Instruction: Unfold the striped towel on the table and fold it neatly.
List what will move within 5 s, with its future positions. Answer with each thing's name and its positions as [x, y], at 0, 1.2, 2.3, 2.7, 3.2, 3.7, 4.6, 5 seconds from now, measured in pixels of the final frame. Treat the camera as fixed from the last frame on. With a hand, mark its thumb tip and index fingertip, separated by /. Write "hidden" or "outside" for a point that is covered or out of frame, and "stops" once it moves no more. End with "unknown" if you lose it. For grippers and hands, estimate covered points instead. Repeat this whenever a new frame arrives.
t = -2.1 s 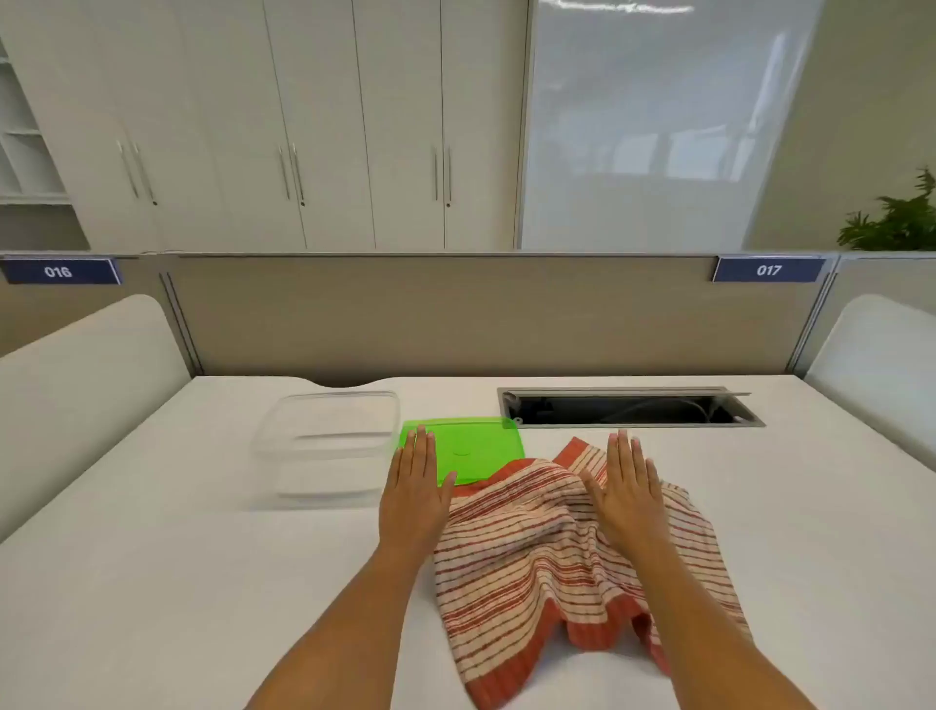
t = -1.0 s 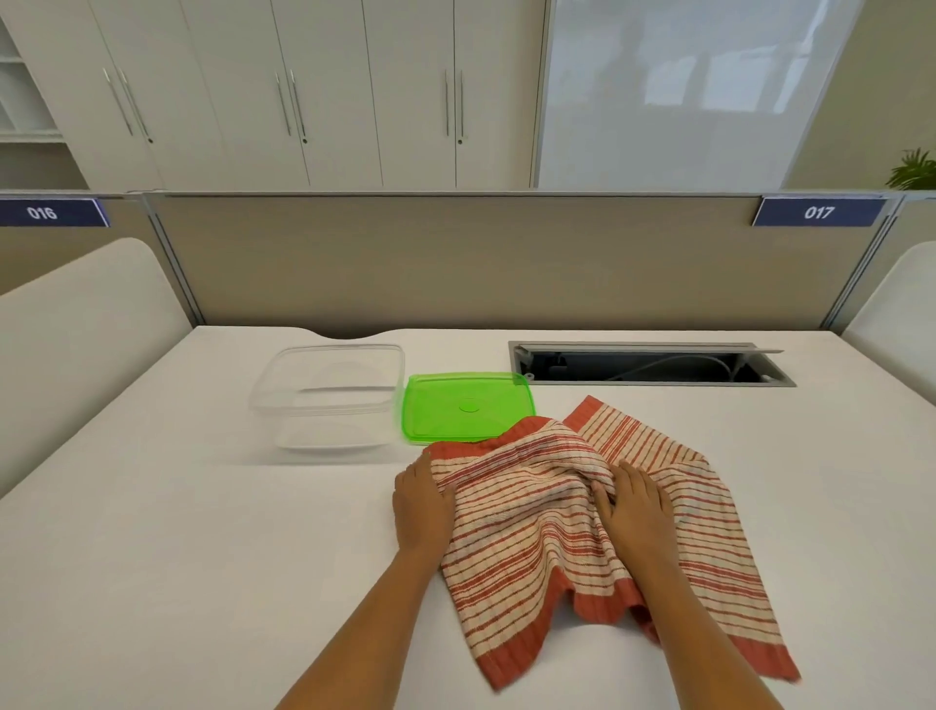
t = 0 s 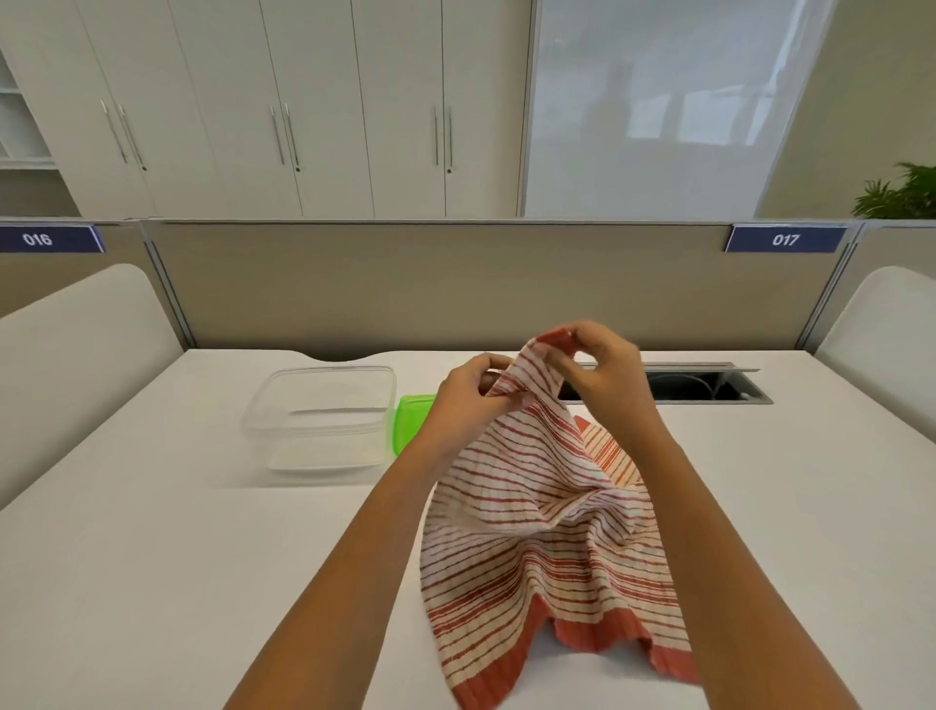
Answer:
red and white striped towel: [548, 515] [467, 443] [488, 485] [488, 492] [463, 444] [519, 405] [523, 417] [563, 370]
left hand: [532, 399]/[523, 374] [285, 315]/[296, 311] [478, 307]/[505, 305] [501, 292]/[513, 301] [405, 231]/[420, 231] [353, 195]/[375, 197] [501, 229]/[489, 190] [496, 374]/[497, 354]
right hand: [543, 351]/[539, 340] [697, 295]/[695, 296] [500, 307]/[491, 296] [496, 311]/[499, 296] [537, 360]/[543, 348] [614, 209]/[656, 208] [532, 191]/[539, 189] [634, 88]/[631, 103]

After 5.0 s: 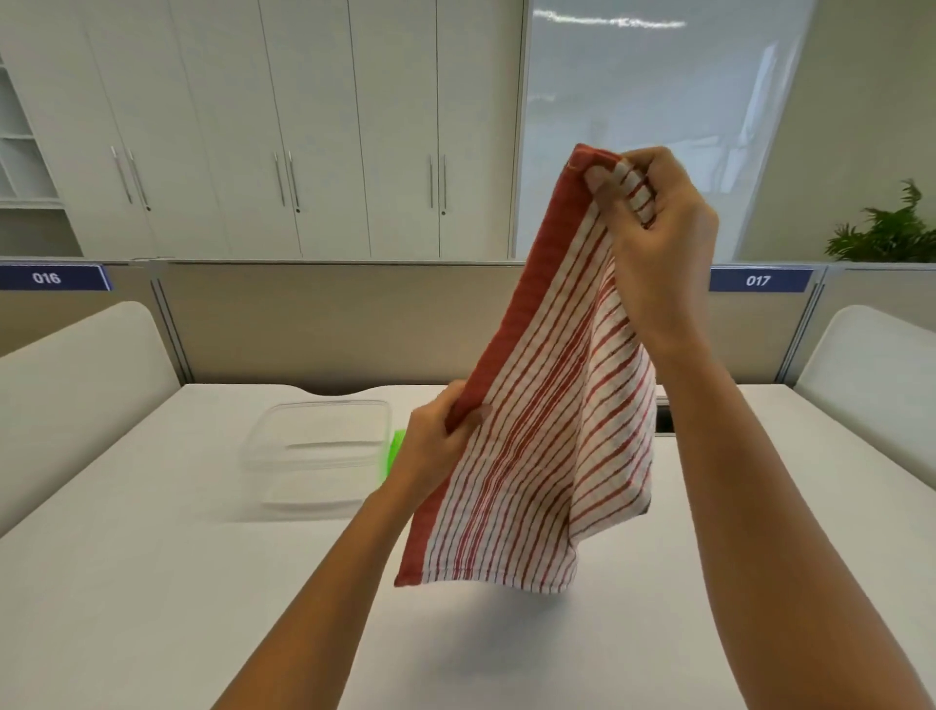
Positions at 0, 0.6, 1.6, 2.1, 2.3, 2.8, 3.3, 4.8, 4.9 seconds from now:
red and white striped towel: [548, 403] [605, 398] [516, 414] [516, 561] [511, 559] [513, 570] [514, 578] [518, 581] [513, 587]
left hand: [487, 407]/[488, 388] [446, 465]/[466, 449] [294, 333]/[300, 331] [356, 473]/[364, 463] [362, 490]/[342, 474] [353, 532]/[349, 540] [352, 550]/[339, 541] [426, 492]/[427, 488] [452, 475]/[479, 490]
right hand: [600, 163]/[599, 173] [753, 156]/[751, 177] [730, 293]/[736, 298] [655, 449]/[664, 456] [645, 484]/[655, 489] [657, 528]/[662, 543] [670, 548]/[686, 539] [574, 476]/[580, 462] [528, 474]/[529, 457]

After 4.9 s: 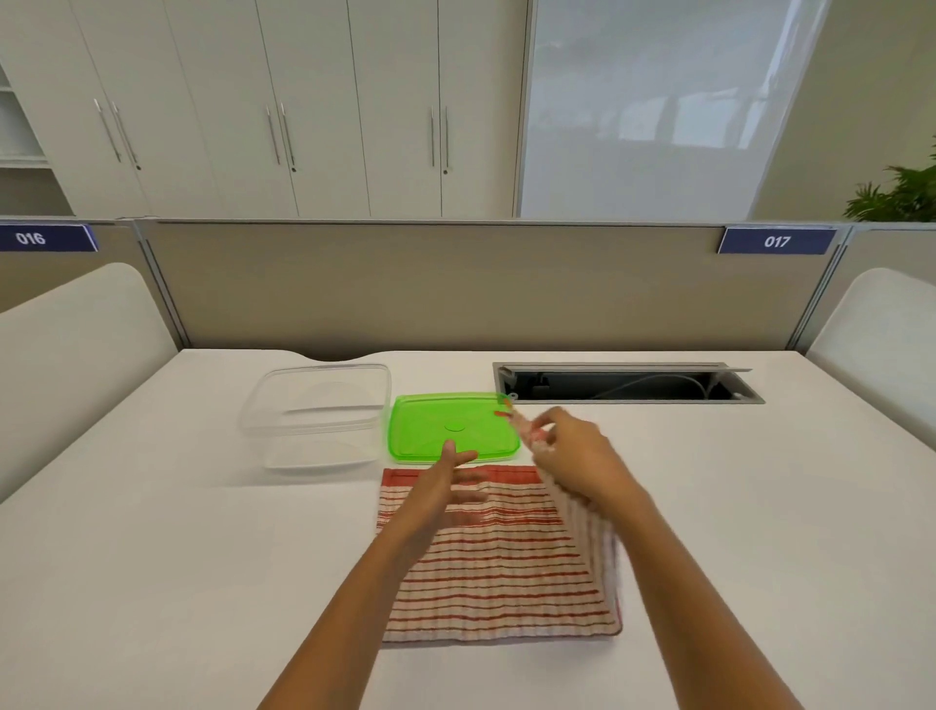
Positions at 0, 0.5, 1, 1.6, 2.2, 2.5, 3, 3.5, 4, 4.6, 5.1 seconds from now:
red and white striped towel: [515, 553] [493, 549] [460, 551] [458, 552] [468, 550] [487, 515] [508, 510] [513, 524] [513, 514] [509, 522] [510, 523]
left hand: [454, 443]/[482, 457] [465, 473]/[459, 453] [385, 502]/[387, 489] [377, 506]/[369, 504] [421, 506]/[409, 501] [424, 463]/[413, 454] [434, 522]/[451, 501] [441, 497]/[445, 499] [440, 472]/[445, 478] [436, 478]/[425, 487] [443, 487]/[414, 498]
right hand: [532, 442]/[533, 424] [556, 466]/[549, 457] [532, 492]/[533, 477] [510, 514]/[524, 478] [521, 500]/[516, 491] [538, 449]/[537, 443] [582, 501]/[568, 497] [579, 501]/[569, 500] [586, 476]/[584, 486] [586, 492]/[589, 503] [581, 496]/[597, 503]

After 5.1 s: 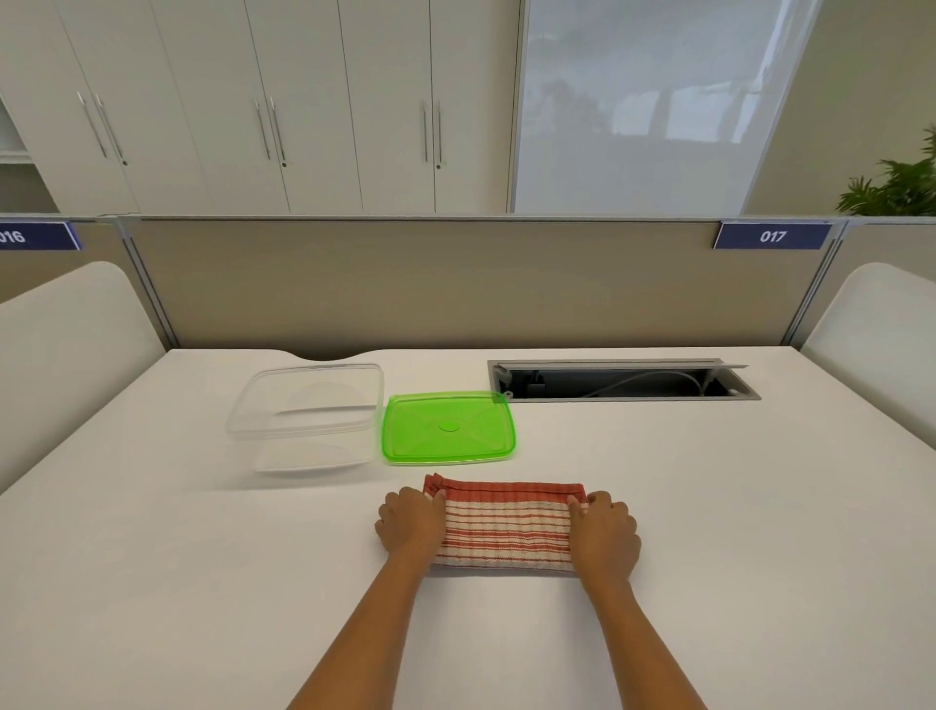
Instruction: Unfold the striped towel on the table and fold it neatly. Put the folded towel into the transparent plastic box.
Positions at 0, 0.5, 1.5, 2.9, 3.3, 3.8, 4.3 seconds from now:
red and white striped towel: [506, 524] [507, 510] [478, 482] [311, 388] [312, 405] stops
left hand: [437, 489]/[409, 500] [446, 481]/[436, 473] [430, 480]/[434, 489] [265, 378]/[259, 367] [282, 408]/[278, 401] [288, 416]/[276, 416] [290, 398]/[267, 376]
right hand: [578, 497]/[594, 503] [578, 478]/[574, 474] [551, 422]/[547, 421] [370, 379]/[357, 373] [362, 385]/[354, 381] [351, 400]/[337, 391] [346, 386]/[348, 391]

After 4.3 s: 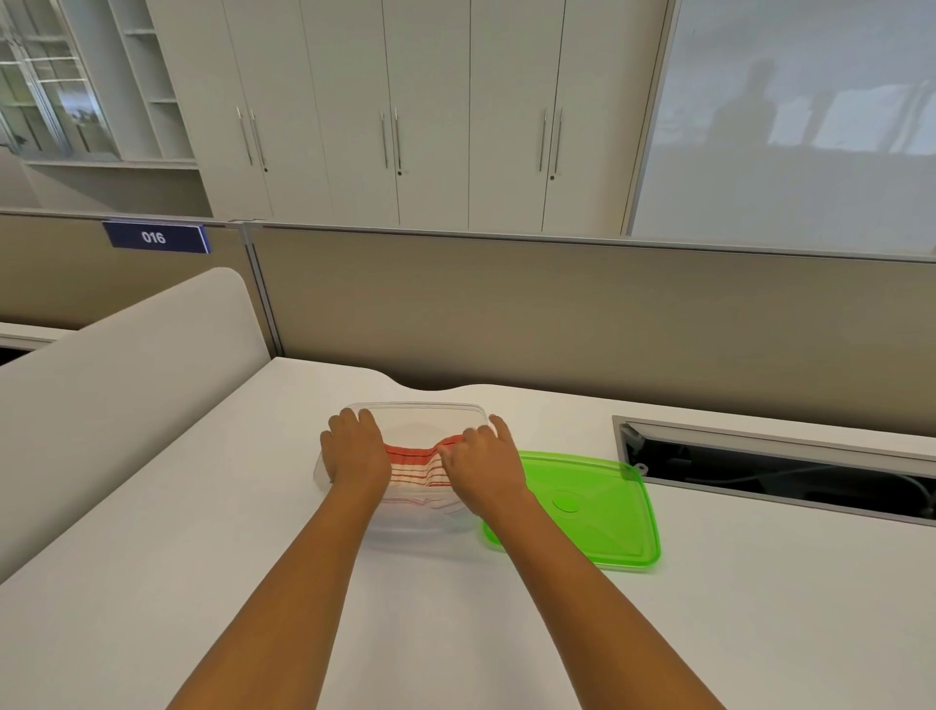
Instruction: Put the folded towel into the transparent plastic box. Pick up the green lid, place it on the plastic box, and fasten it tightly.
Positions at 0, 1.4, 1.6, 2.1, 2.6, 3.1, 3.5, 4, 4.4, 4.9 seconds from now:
red and white striped towel: [414, 471] [416, 492] [416, 492] [416, 492] [416, 492] [416, 492] [416, 492] [405, 472] stops
green plastic lid: [569, 507] [569, 507] [569, 510] [605, 462] [504, 441] [417, 445] [407, 446] stops
left hand: [383, 442]/[362, 413] [402, 467]/[399, 453] [403, 466]/[401, 453] [435, 430]/[437, 417] [413, 416]/[421, 431] [333, 426]/[327, 427] [322, 439]/[334, 440] [336, 410]/[336, 427] [339, 405]/[334, 422] [344, 408]/[339, 425]
right hand: [450, 444]/[450, 445] [600, 578]/[586, 563] [593, 547]/[580, 538] [626, 444]/[622, 420] [585, 414]/[617, 375] [490, 468]/[495, 435] [475, 461]/[484, 433] [486, 434]/[483, 452] [486, 429]/[483, 436] [485, 431]/[483, 433]

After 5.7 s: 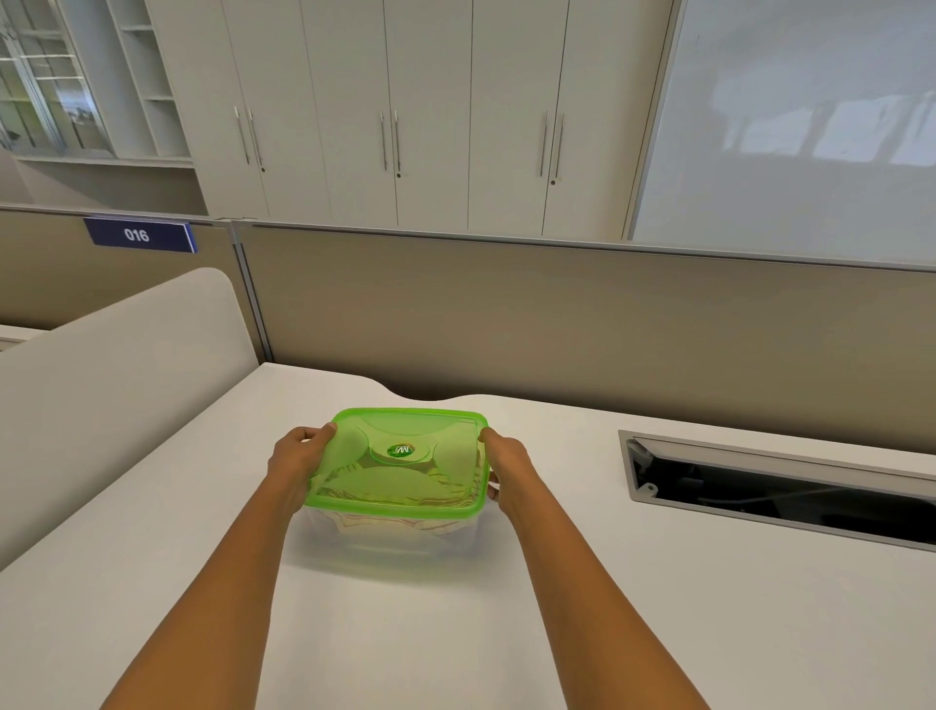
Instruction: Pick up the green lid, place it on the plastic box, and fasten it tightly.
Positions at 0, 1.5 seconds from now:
left hand: [332, 421]/[329, 437] [305, 459]/[307, 447]
right hand: [481, 437]/[474, 448] [488, 482]/[491, 463]

